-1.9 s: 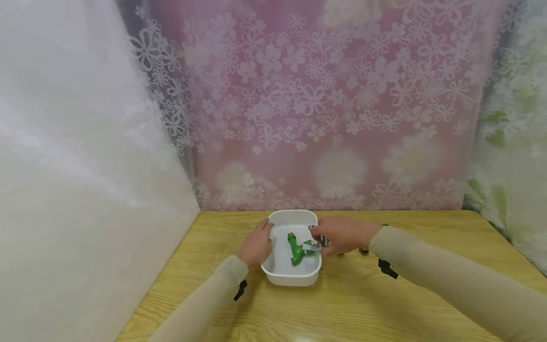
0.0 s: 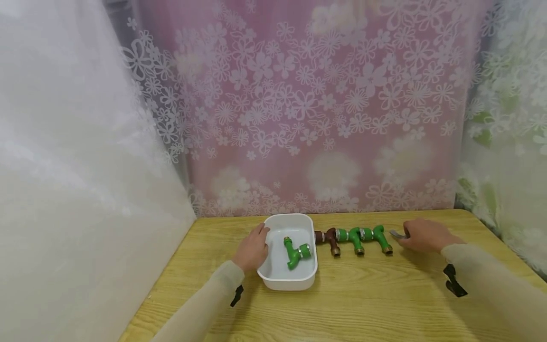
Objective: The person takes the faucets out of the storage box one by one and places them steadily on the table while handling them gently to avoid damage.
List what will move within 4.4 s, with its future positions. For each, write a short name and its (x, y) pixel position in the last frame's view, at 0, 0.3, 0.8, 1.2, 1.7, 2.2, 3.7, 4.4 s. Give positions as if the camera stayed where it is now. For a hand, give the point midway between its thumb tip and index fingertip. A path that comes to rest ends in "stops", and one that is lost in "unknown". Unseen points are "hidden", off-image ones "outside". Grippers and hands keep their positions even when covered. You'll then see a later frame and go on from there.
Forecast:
right hand: (408, 242) (406, 243) (401, 241) (398, 241) (398, 240) (397, 237) (323, 235) (303, 250)

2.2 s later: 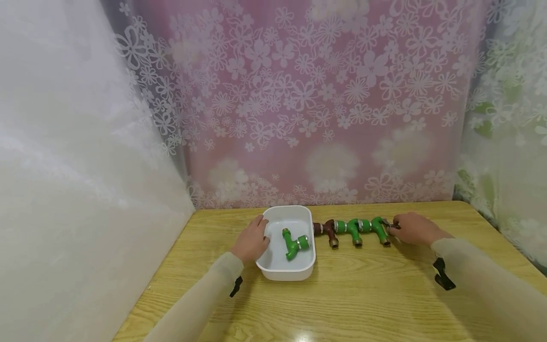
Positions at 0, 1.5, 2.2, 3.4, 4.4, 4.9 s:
green faucet: (294, 244) (294, 244) (294, 244) (285, 248) (284, 247) (285, 236)
right hand: (395, 229) (322, 228) (301, 242) (290, 253) (289, 253) (289, 243)

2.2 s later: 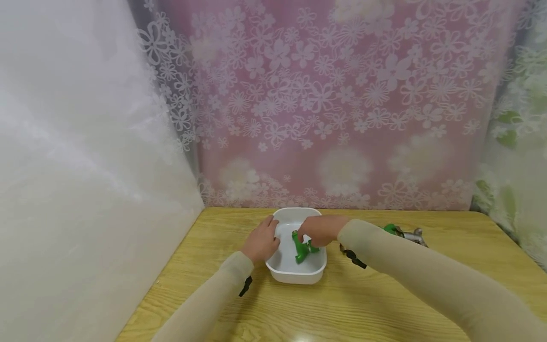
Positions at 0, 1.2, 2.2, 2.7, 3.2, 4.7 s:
green faucet: (303, 248) (295, 250) (294, 249) (296, 238) (323, 232) (419, 226)
right hand: (313, 245) (300, 256) (300, 255) (301, 246) (325, 239) (415, 229)

